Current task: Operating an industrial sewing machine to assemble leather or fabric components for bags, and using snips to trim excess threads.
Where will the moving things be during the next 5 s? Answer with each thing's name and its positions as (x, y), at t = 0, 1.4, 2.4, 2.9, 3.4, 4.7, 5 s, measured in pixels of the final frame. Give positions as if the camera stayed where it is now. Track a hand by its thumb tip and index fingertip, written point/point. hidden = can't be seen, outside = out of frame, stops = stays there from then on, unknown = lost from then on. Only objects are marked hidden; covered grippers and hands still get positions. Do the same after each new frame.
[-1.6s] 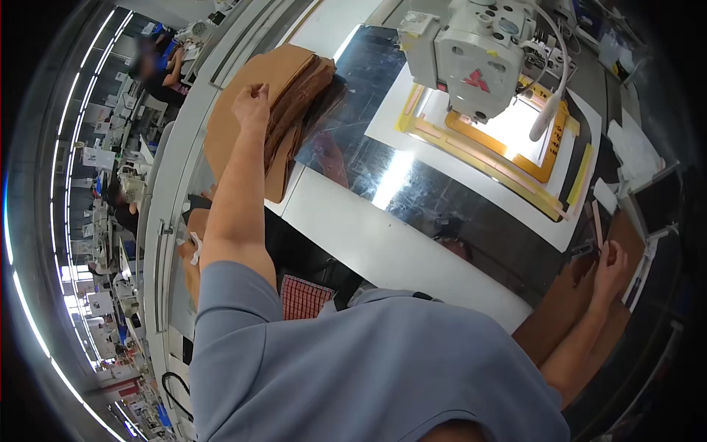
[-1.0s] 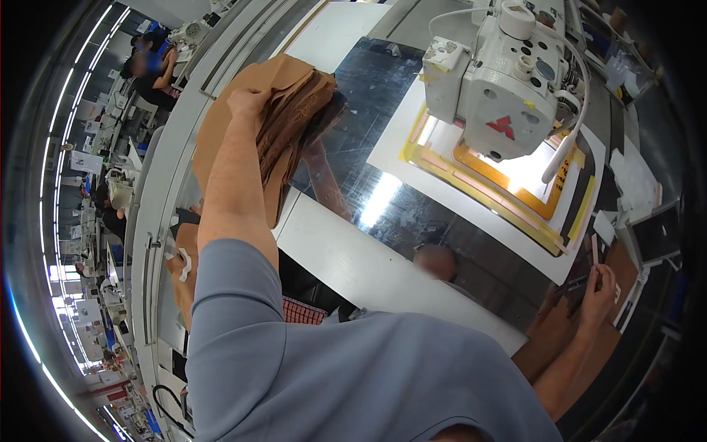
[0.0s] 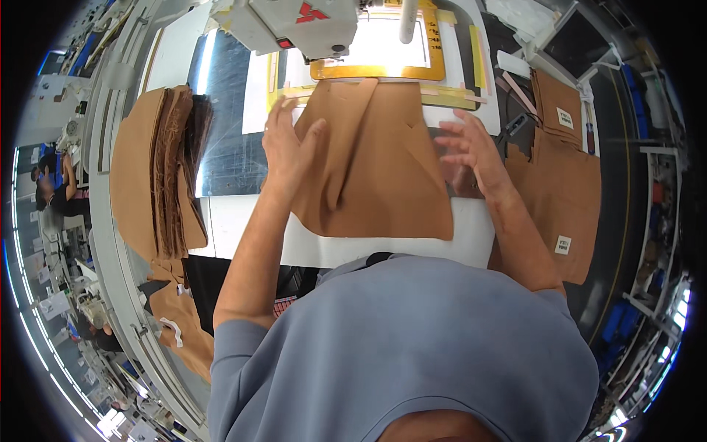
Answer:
large brown fabric panel: (372, 160) (382, 152) (373, 73) (396, 54) (392, 51) (376, 55) (380, 54)
left hand: (314, 119)/(296, 102) (296, 85)/(287, 94) (242, 52)/(236, 49) (302, 121)/(282, 91) stops
right hand: (458, 118)/(449, 112) (448, 88)/(452, 93) (450, 0)/outside (454, 126)/(462, 91) (457, 127)/(468, 94) stops

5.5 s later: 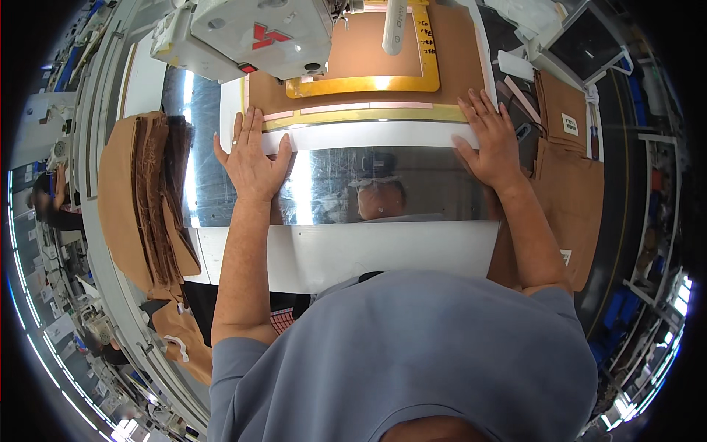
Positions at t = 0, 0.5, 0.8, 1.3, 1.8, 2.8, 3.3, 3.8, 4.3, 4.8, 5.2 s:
large brown fabric panel: (367, 57) (361, 59) (363, 58) (375, 56) (372, 53) (458, 55) stops
brown pocket piece with white label: (562, 113) (562, 113) (562, 113) (564, 109) (562, 110) (413, 118) (376, 61) (372, 62) (372, 61) (366, 60) (351, 60)
left hand: (281, 139)/(256, 112) (281, 137)/(256, 112) (278, 138)/(254, 113) (268, 136)/(246, 110) (265, 137)/(246, 113) (377, 118)/(382, 111) (327, 95)/(319, 97) (323, 103)/(318, 81) (329, 111)/(321, 87) (323, 111)/(317, 88) (286, 103)/(278, 87)
right hand: (455, 136)/(461, 99) (456, 135)/(462, 100) (454, 134)/(461, 98) (541, 116)/(550, 116) (542, 123)/(545, 125) (385, 82)/(390, 82) (344, 13)/(351, 19) outside/(346, 7) outside/(345, 4) (323, 12)/(323, 14) (321, 19)/(321, 18)

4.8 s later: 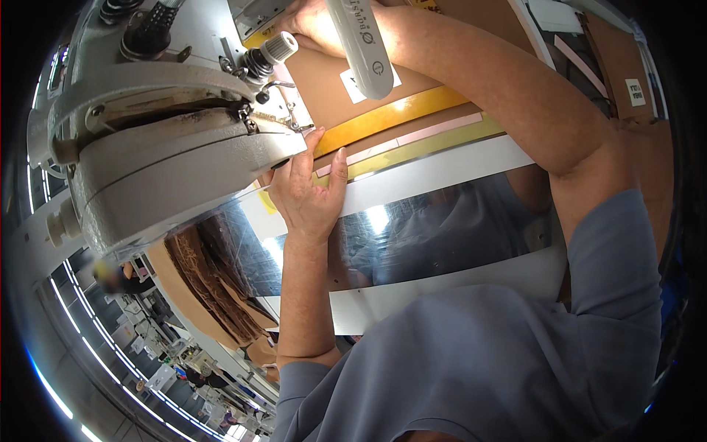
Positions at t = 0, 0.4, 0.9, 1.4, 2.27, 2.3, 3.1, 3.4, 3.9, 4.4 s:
brown pocket piece with white label: (359, 75) (345, 74) (337, 83) (341, 80) (350, 77) (350, 77) (350, 73) (356, 73) stops
left hand: (338, 153)/(319, 130) (295, 153)/(277, 137) (283, 74)/(274, 51) (288, 76)/(275, 51) (277, 96)/(268, 84) (275, 103)/(266, 92) (383, 166)/(333, 126) (388, 166)/(343, 125) (394, 156)/(344, 120) (396, 156)/(348, 122)
right hand: (276, 33)/(279, 33) (281, 40)/(282, 36) (282, 46)/(279, 35) (294, 43)/(290, 33) (301, 74)/(283, 51) (302, 75)/(284, 50) (328, 92)/(300, 44) (326, 96)/(297, 45) stops

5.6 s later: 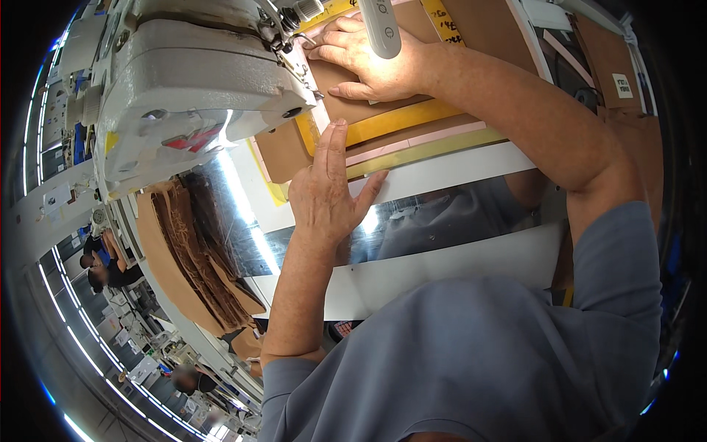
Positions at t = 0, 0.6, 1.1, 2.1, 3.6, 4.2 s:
large brown fabric panel: (392, 94) (393, 98) (395, 113) (398, 125) (409, 118) (409, 119)
brown pocket piece with white label: (373, 69) (379, 81) (387, 101) (388, 119) (400, 117) (403, 117)
left hand: (380, 171)/(338, 123) (382, 193)/(347, 146) (389, 212)/(357, 166) (354, 143)/(345, 116) (429, 131)/(398, 77) (415, 127)/(392, 91)
right hand: (335, 87)/(317, 51) (345, 109)/(326, 71) (347, 127)/(331, 87) (353, 138)/(340, 114) (434, 65)/(441, 53) (437, 65)/(443, 52)

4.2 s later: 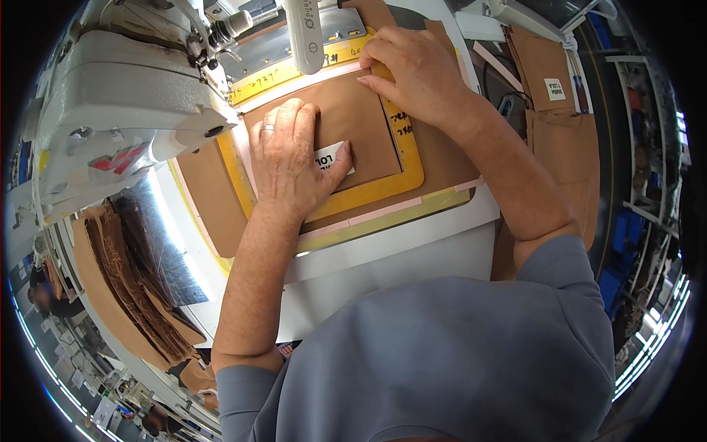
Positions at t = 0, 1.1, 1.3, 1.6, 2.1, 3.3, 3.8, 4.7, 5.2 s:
large brown fabric panel: (331, 135) (332, 135) (332, 135) (333, 134) (332, 133) (312, 146) (304, 148) (277, 153) (265, 158)
brown pocket piece with white label: (326, 133) (327, 135) (327, 135) (328, 134) (326, 133) (303, 145) (293, 147) (270, 154) (258, 159)
left hand: (338, 142)/(315, 107) (331, 135)/(322, 116) (338, 126)/(334, 98) (351, 134)/(346, 95) (332, 144)/(308, 101) (295, 154)/(271, 118) (280, 159)/(254, 125) (257, 163)/(229, 127) (247, 167)/(227, 131)
right hand: (362, 79)/(369, 67) (364, 74)/(383, 73) (360, 72)/(382, 70) (367, 72)/(376, 69) (362, 114)/(361, 88) (318, 141)/(310, 99) (311, 146)/(302, 103) (304, 147)/(298, 103) (300, 154)/(293, 110)

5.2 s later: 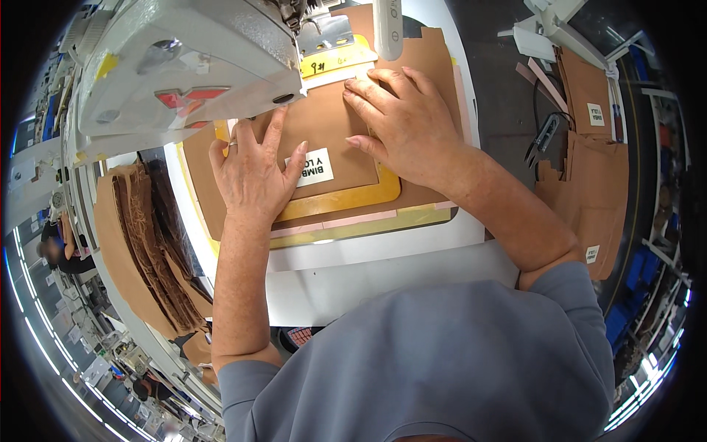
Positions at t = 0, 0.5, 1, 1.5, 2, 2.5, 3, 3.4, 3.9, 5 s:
large brown fabric panel: (317, 138) (301, 144) (286, 147) (282, 149) (285, 152) (285, 152) (284, 155) (286, 153) (281, 143) (274, 118)
brown pocket piece with white label: (309, 138) (292, 145) (276, 152) (271, 154) (271, 156) (269, 156) (270, 159) (269, 155) (266, 145) (260, 123)
left hand: (295, 145)/(280, 106) (282, 148)/(263, 115) (267, 150)/(250, 118) (266, 146)/(251, 115) (305, 124)/(309, 95) (305, 124)/(310, 89) (318, 129)/(311, 95) (318, 132)/(314, 99) (315, 125)/(313, 101) (309, 127)/(313, 99)
right hand: (353, 139)/(353, 95) (336, 145)/(336, 101) (322, 150)/(318, 106) (319, 152)/(310, 111) (335, 174)/(322, 143) (347, 207)/(338, 185) (351, 190)/(348, 187) (356, 204)/(343, 187) (351, 197)/(338, 178) (336, 152)/(328, 135)

